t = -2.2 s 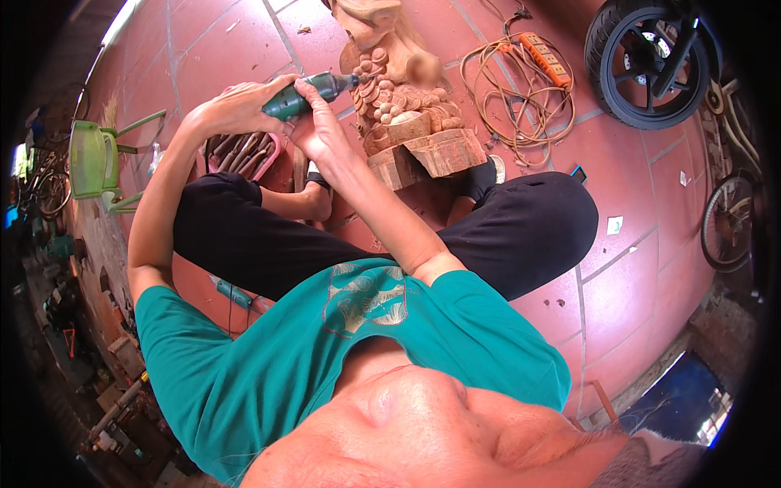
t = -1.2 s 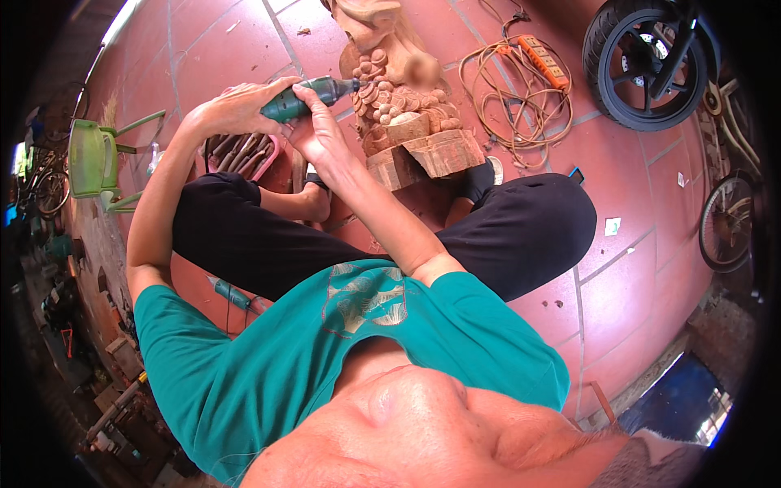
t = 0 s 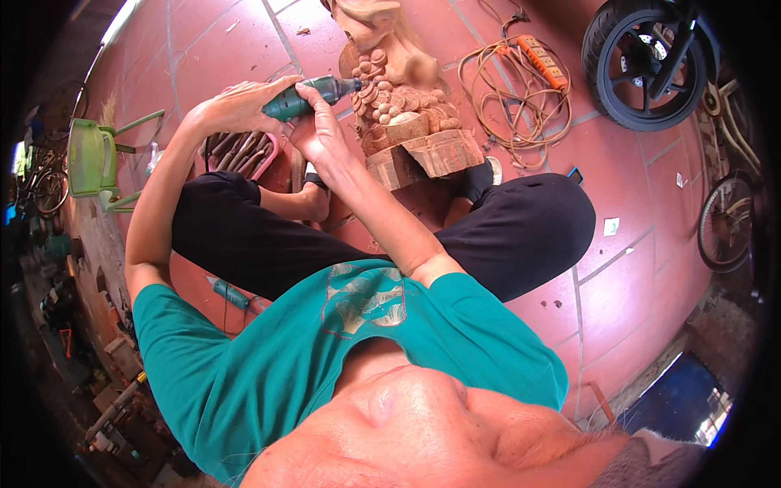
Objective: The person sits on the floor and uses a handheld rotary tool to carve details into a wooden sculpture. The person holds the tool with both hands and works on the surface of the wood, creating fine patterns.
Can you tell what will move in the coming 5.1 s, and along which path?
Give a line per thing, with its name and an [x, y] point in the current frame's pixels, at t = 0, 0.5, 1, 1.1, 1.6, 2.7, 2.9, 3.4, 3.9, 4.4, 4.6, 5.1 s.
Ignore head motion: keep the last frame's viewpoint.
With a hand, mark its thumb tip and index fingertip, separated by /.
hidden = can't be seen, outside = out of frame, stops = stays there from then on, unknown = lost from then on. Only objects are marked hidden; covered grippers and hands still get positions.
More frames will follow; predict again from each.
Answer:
green handheld rotary tool: [303, 98] [304, 98] [306, 96] [307, 96] [308, 94] [311, 96] [311, 104] [307, 114] stops
left hand: [273, 129]/[298, 77] [271, 127]/[297, 76] [274, 126]/[303, 75] [274, 125]/[304, 74] [276, 120]/[304, 71] [282, 128]/[303, 78] [284, 136]/[306, 87] [279, 148]/[302, 98] [277, 144]/[305, 91] [275, 143]/[304, 91] [283, 144]/[303, 93] [274, 143]/[302, 89]
right hand: [298, 86]/[298, 83] [299, 85]/[299, 83] [304, 82]/[300, 81] [305, 82]/[301, 80] [306, 79]/[300, 77] [307, 83]/[301, 80] [304, 94]/[303, 91] [301, 109]/[302, 105] [300, 104]/[298, 101] stops

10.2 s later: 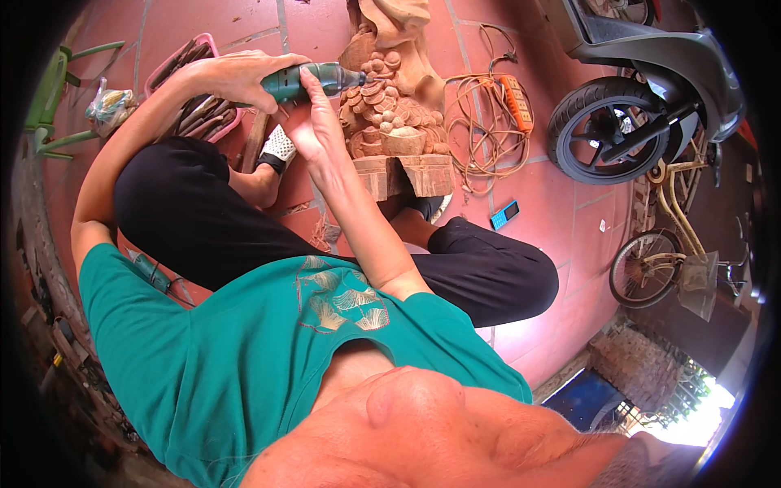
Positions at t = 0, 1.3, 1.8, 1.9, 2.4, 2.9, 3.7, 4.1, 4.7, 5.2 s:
green handheld rotary tool: [304, 83] [304, 81] [303, 79] [304, 80] [306, 81] [309, 83] [308, 89] [309, 90] stops
left hand: [264, 109]/[306, 61] [262, 107]/[309, 58] [269, 108]/[303, 62] [271, 108]/[306, 61] [274, 109]/[309, 63] [278, 112]/[309, 66] [275, 116]/[312, 69] [277, 118]/[316, 70] [285, 129]/[319, 81] [286, 127]/[316, 81]
right hand: [304, 71]/[298, 68] [304, 70]/[296, 65] [305, 67]/[298, 64] [305, 67]/[298, 65] [306, 69]/[300, 67] [308, 72]/[304, 68] [307, 76]/[304, 74] [306, 78]/[306, 76] [309, 86]/[312, 85] [307, 83]/[308, 84]

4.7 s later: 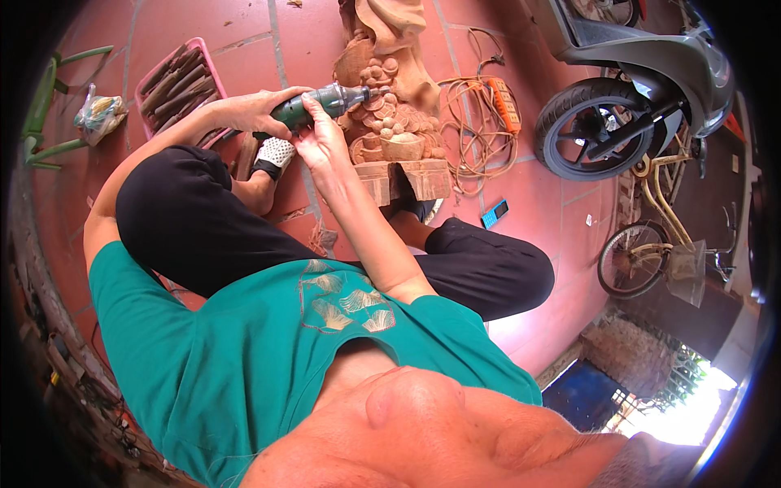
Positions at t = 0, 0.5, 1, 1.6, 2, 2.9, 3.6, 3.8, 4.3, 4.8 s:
green handheld rotary tool: [310, 106] [308, 104] [307, 106] [304, 106] [304, 106] [306, 60] [313, 56] [316, 56] [319, 55] [322, 53]
left hand: [284, 138]/[316, 90] [285, 137]/[313, 90] [279, 139]/[309, 91] [279, 136]/[307, 92] [279, 135]/[309, 90] [276, 89]/[310, 39] [282, 80]/[321, 33] stops
right hand: [306, 95]/[308, 94] [304, 92]/[303, 93] [302, 96]/[300, 96] [299, 96]/[299, 93] [298, 97]/[299, 94] [309, 43]/[298, 43] [320, 42]/[310, 38] [322, 43]/[315, 39] [326, 41]/[316, 38] [334, 38]/[314, 33]

